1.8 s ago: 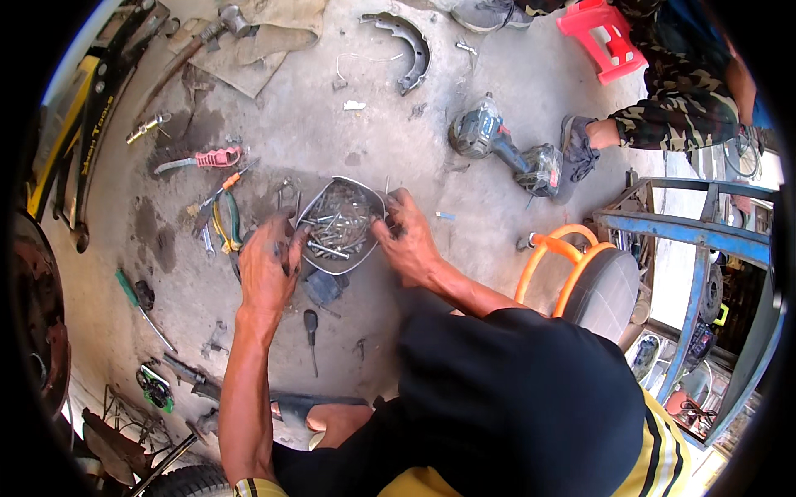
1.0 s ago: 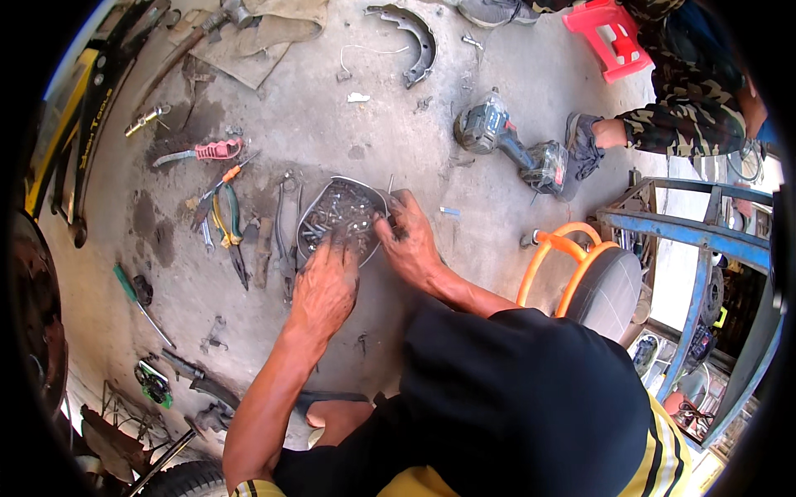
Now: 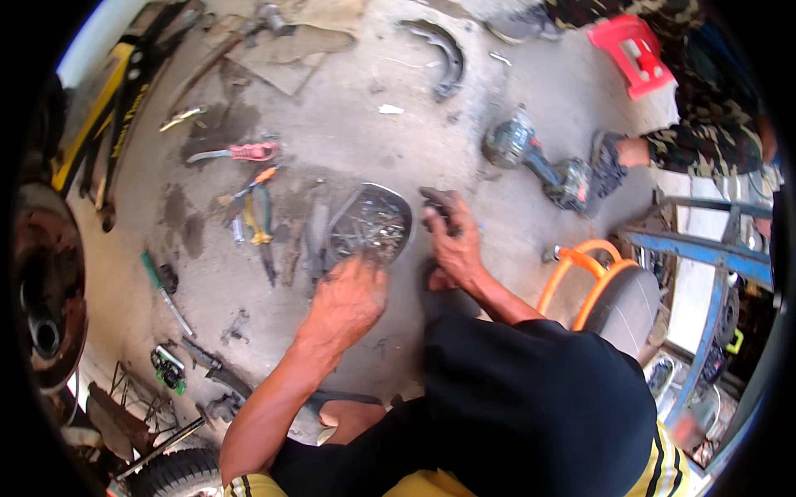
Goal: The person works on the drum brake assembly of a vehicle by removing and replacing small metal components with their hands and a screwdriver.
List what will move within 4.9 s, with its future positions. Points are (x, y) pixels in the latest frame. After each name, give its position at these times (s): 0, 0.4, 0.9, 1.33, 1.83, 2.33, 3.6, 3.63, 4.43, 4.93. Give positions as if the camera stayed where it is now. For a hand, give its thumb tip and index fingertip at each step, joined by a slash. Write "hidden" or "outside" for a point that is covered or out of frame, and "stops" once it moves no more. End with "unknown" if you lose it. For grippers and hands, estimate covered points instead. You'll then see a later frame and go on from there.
long silver bolt: (408, 180) (396, 162) (274, 186) (105, 366) hidden hidden (87, 340) (89, 341) (105, 343) (78, 350)
left hand: (372, 286)/(375, 270) (276, 290)/(271, 280) (109, 368)/(114, 356) (83, 350)/(71, 340) (83, 357)/(60, 325) (84, 357)/(60, 315) (83, 349)/(57, 332) (82, 350)/(56, 333) (124, 367)/(139, 349) (84, 352)/(83, 340)
right hand: (428, 209)/(424, 194) (420, 182)/(407, 169) (304, 223)/(294, 218) (126, 385)/(124, 370) (118, 337)/(75, 330) (127, 334)/(75, 319) (101, 348)/(97, 335) (103, 349)/(98, 337) (110, 360)/(117, 345) (86, 354)/(102, 343)

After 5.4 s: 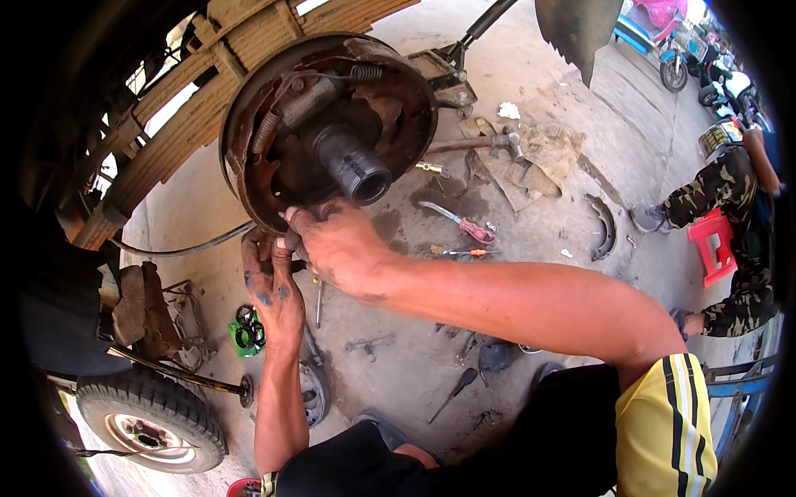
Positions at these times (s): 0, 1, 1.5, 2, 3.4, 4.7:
long silver bolt: (284, 216) (533, 262) (566, 313) hidden (544, 325) (526, 327)
thin metal pin: hidden (382, 261) (417, 293) (457, 329) (492, 339) (521, 329)
left hand: (281, 238)/(276, 225) (371, 282)/(376, 267) (370, 280)/(370, 272) (461, 314)/(460, 311) (496, 323)/(494, 318) (519, 347)/(514, 336)
right hand: (295, 228)/(296, 235) (530, 281)/(529, 278) (577, 310)/(568, 311) (522, 340)/(527, 333) (557, 331)/(553, 326) (530, 332)/(521, 330)

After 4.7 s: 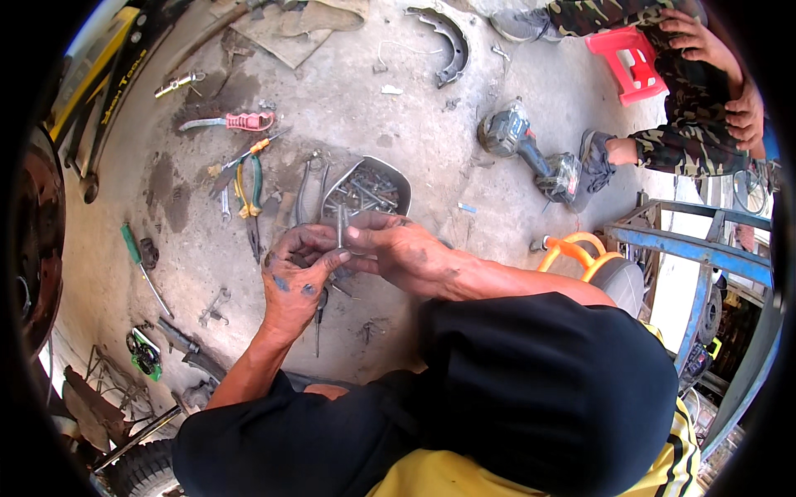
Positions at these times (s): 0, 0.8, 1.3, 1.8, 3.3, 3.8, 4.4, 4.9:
long silver bolt: (345, 225) (332, 261) (315, 310) (362, 290) outside (712, 455) (726, 400) (719, 402)
thin metal pin: (338, 230) (311, 277) (296, 316) hidden hidden hidden hidden hidden
left hand: (345, 257)/(332, 245) (330, 285)/(321, 265) (312, 323)/(306, 313) (352, 298)/(338, 317) unknown
right hand: (350, 231)/(341, 229) (342, 269)/(339, 271) (328, 308)/(329, 311) (376, 291)/(364, 286) outside (711, 457)/(713, 454) (723, 410)/(722, 407) (716, 411)/(717, 408)

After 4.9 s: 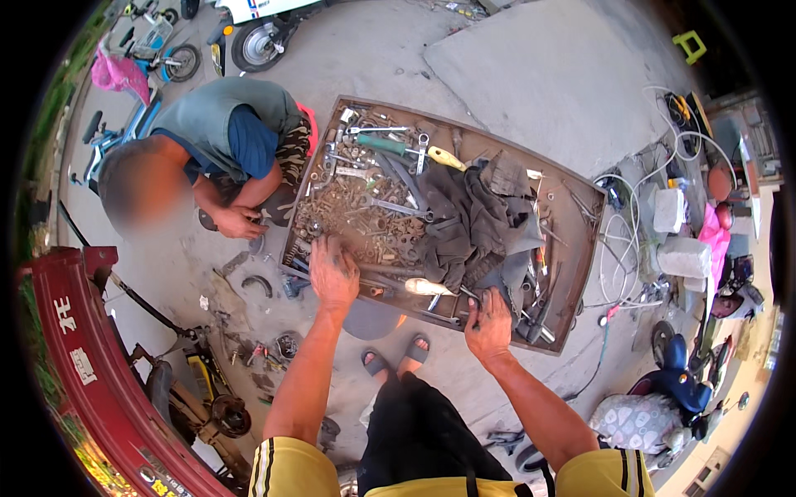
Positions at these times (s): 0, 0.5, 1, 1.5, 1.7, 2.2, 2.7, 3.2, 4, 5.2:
long silver bolt: (469, 293) (472, 296) (472, 295) (471, 295) (473, 294) (472, 294) (481, 288) (503, 267) hidden (288, 327)
left hand: (346, 255)/(342, 240) (359, 265)/(364, 247) (340, 254)/(332, 231) (349, 254)/(343, 232) (345, 258)/(344, 241) (346, 255)/(343, 239) (350, 251)/(347, 242) (363, 246)/(346, 232) (311, 406)/(314, 404) (310, 347)/(296, 341)
right hand: (473, 304)/(482, 294) (474, 305)/(484, 300) (473, 304)/(484, 300) (472, 304)/(483, 299) (473, 304)/(484, 299) (475, 301)/(485, 299) (481, 298)/(496, 289) (502, 281)/(525, 269) (373, 365)/(378, 359) (289, 328)/(294, 328)

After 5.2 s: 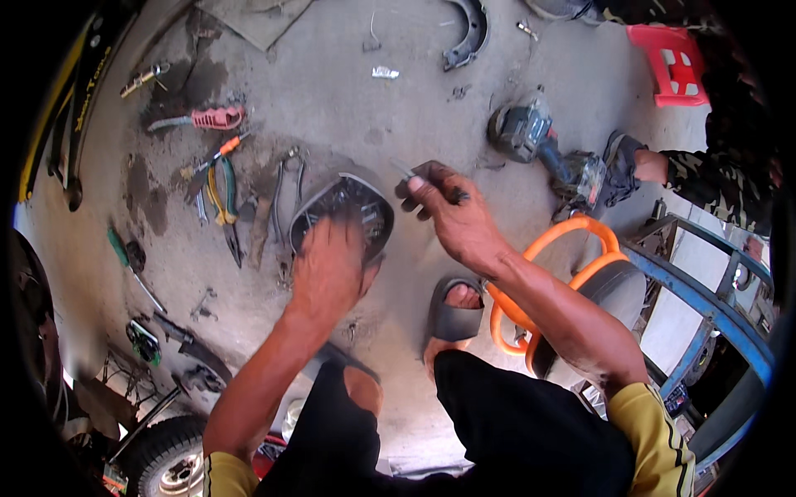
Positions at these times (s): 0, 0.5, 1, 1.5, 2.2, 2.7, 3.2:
long silver bolt: (404, 170) (394, 165) (370, 188) (361, 182) (357, 184) (356, 181) (352, 189)
left hand: (377, 262)/(353, 209) (351, 264)/(340, 231) (366, 231)/(354, 205) (346, 269)/(334, 251) (355, 243)/(340, 220) (345, 253)/(333, 234) (347, 255)/(341, 237)
right hand: (414, 181)/(409, 189) (401, 176)/(396, 186) (383, 194)/(383, 180) (377, 194)/(378, 187) (376, 194)/(374, 182) stops

